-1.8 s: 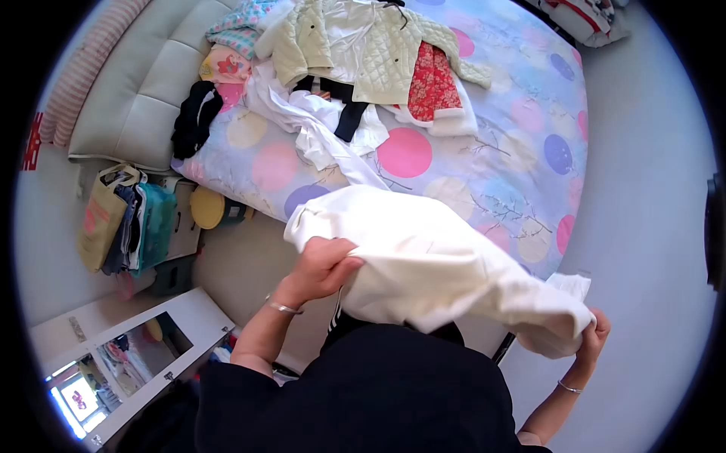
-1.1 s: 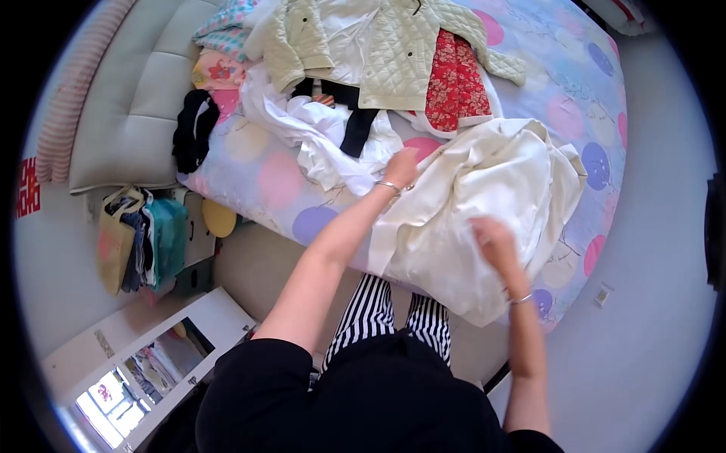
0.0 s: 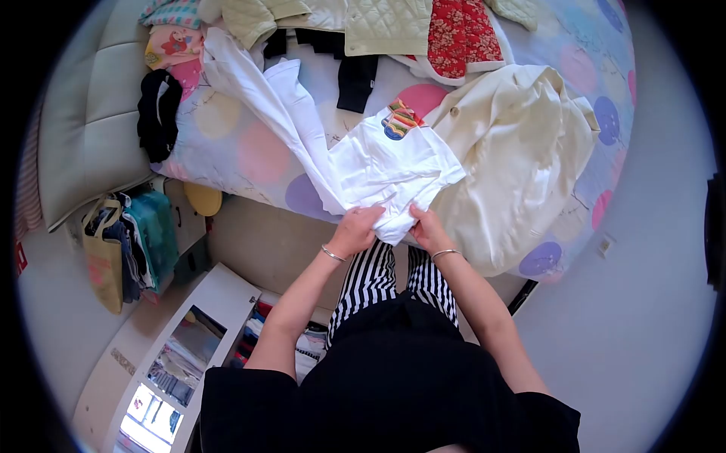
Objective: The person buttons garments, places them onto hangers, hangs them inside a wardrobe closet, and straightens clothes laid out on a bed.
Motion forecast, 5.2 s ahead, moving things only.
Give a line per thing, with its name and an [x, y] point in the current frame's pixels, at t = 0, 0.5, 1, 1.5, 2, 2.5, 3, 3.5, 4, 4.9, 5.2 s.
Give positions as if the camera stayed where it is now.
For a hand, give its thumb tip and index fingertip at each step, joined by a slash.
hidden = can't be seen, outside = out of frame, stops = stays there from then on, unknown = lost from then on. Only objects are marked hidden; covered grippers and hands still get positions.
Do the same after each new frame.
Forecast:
white top with horse print: [395, 170] [383, 171] [391, 175] [410, 171] [390, 172] [398, 165] [349, 50] [282, 89] [330, 119] [327, 159] [321, 237]
pale lavender-white shirt: [278, 108] [262, 109] [249, 117] stops
left hand: [369, 228]/[383, 210] [304, 188]/[301, 184] [402, 164]/[396, 155] [421, 175]/[420, 168] [297, 117]/[305, 122] [315, 166]/[303, 166] [110, 31]/[108, 35] [153, 211]/[161, 187] [271, 209]/[285, 208] [352, 260]/[338, 226] [294, 263]/[287, 262]
right hand: [411, 205]/[406, 200] [414, 190]/[409, 186] [411, 200]/[413, 193] [413, 197]/[416, 182] [482, 186]/[480, 183] [464, 210]/[468, 213] outside/[608, 9] [494, 155]/[485, 159] [430, 162]/[428, 160] [364, 197]/[348, 181] [393, 271]/[394, 187]

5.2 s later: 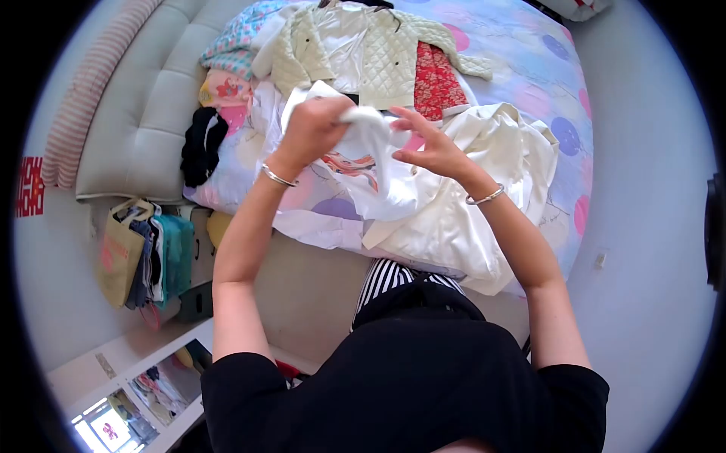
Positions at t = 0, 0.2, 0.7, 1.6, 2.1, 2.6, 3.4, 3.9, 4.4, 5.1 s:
cream blazer with gold buttons: [488, 181] [488, 181] [488, 181] [488, 181] [488, 181] [488, 181] [488, 181] [488, 181] [477, 185] [478, 194]
white top with horse print: [354, 153] [326, 125] [265, 190] [304, 152] [315, 138] [324, 146] [334, 148] [334, 147] [341, 152] [341, 152]
left hand: [350, 119]/[349, 112] [267, 65]/[269, 53] unknown
right hand: [396, 156]/[392, 114] [423, 178]/[440, 145] [462, 106]/[442, 105] [537, 81]/[513, 71] [410, 173]/[406, 171] [437, 232]/[433, 230] [433, 250]/[428, 249] [429, 250]/[425, 249] [483, 266]/[483, 263] [515, 256]/[512, 260]

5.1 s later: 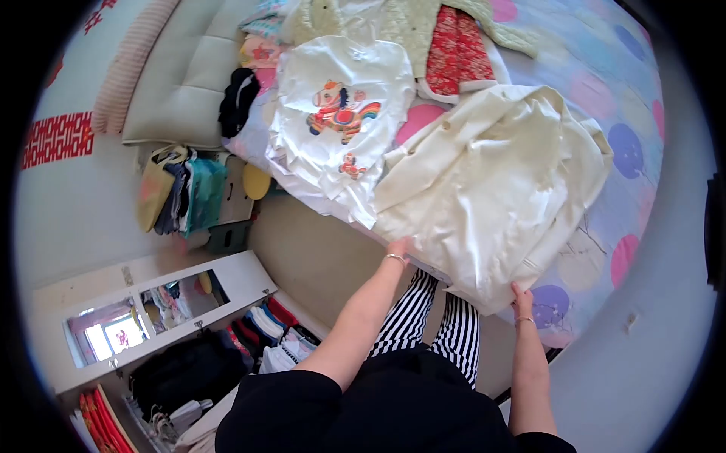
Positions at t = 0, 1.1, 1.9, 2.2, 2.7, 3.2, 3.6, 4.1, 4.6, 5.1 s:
cream blazer with gold buttons: [490, 193] [509, 190] [516, 194] stops
left hand: [406, 234]/[404, 237] [408, 195]/[405, 188] [476, 288]/[483, 275] [429, 257]/[435, 248] [231, 337]/[233, 323] [195, 374]/[192, 364] [189, 387]/[186, 383] [175, 417]/[173, 416] [167, 427]/[167, 424] [174, 431]/[175, 426]
right hand: [515, 281]/[513, 284] [534, 268]/[544, 266] [498, 283]/[503, 276] [480, 265]/[473, 260] [238, 310]/[237, 307] [185, 359]/[187, 360] [169, 377]/[171, 381] [156, 411]/[156, 414] [153, 422]/[151, 422] [158, 428]/[159, 425]

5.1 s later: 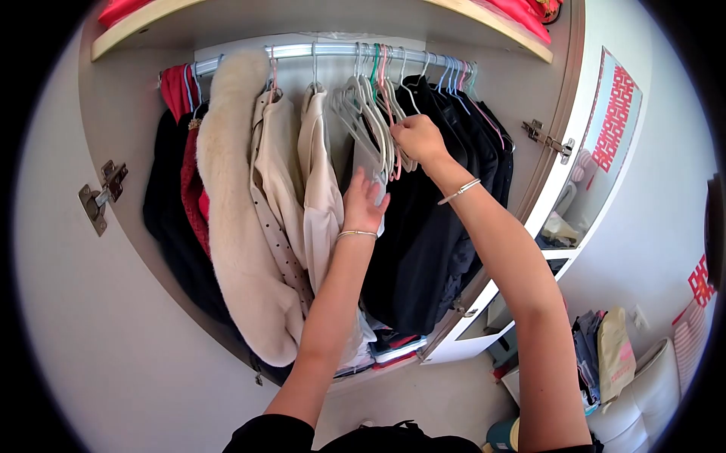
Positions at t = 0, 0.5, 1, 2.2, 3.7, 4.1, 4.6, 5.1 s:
metal wire hanger: [397, 113] [394, 101] [408, 148] hidden hidden hidden hidden hidden
left hand: [362, 168]/[370, 173] [368, 159]/[374, 157] [369, 182]/[384, 177] outside unknown
right hand: [397, 132]/[397, 137] [399, 120]/[402, 127] [424, 190]/[419, 199] unknown

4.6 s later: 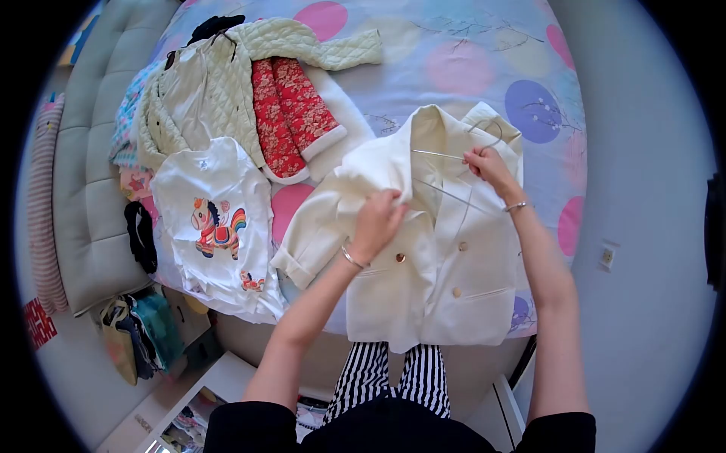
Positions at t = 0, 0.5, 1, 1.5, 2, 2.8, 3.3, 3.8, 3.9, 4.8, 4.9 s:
cream blazer with gold buttons: [422, 226] [424, 231] [422, 254] [416, 307] [415, 359] [420, 378] [422, 425] [409, 431] outside outside outside
metal wire hanger: [459, 172] [445, 173] [427, 230] [453, 411] outside outside outside hidden hidden hidden hidden
left hand: [405, 207]/[397, 196] [412, 236]/[405, 222] [405, 290]/[405, 279] [389, 447]/outside outside outside outside unknown
right hand: [465, 154]/[465, 165] [438, 155]/[440, 161] [411, 224]/[427, 236] [432, 396]/[446, 402] outside [560, 382]/[568, 377] outside outside outside unknown

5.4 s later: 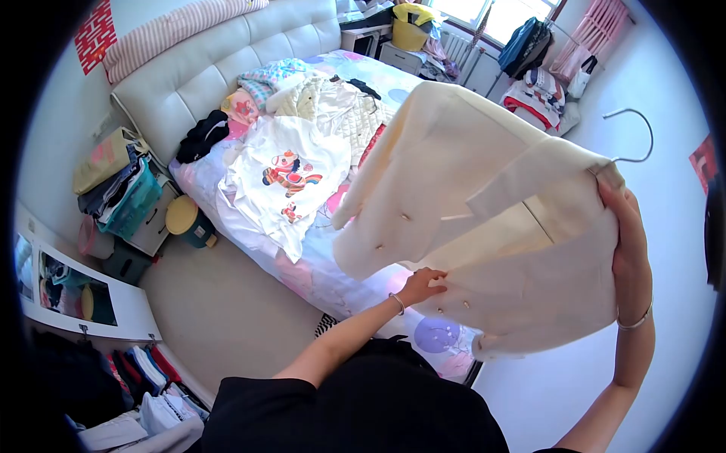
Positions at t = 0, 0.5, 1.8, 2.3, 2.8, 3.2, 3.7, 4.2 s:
cream blazer with gold buttons: [488, 221] [515, 250] [339, 197] [131, 251] [77, 304] [57, 304] hidden hidden
metal wire hanger: [584, 187] [596, 199] [478, 117] [76, 203] hidden hidden hidden hidden
left hand: [443, 291]/[443, 272] [435, 289]/[440, 285] [340, 279]/[338, 276] [195, 309]/[194, 303] [150, 348]/[147, 345] [130, 347]/[128, 348] [79, 387]/[77, 387] unknown
right hand: [604, 183]/[590, 182] [619, 198]/[604, 193] [497, 119]/[455, 87] [53, 205]/[84, 154] unknown

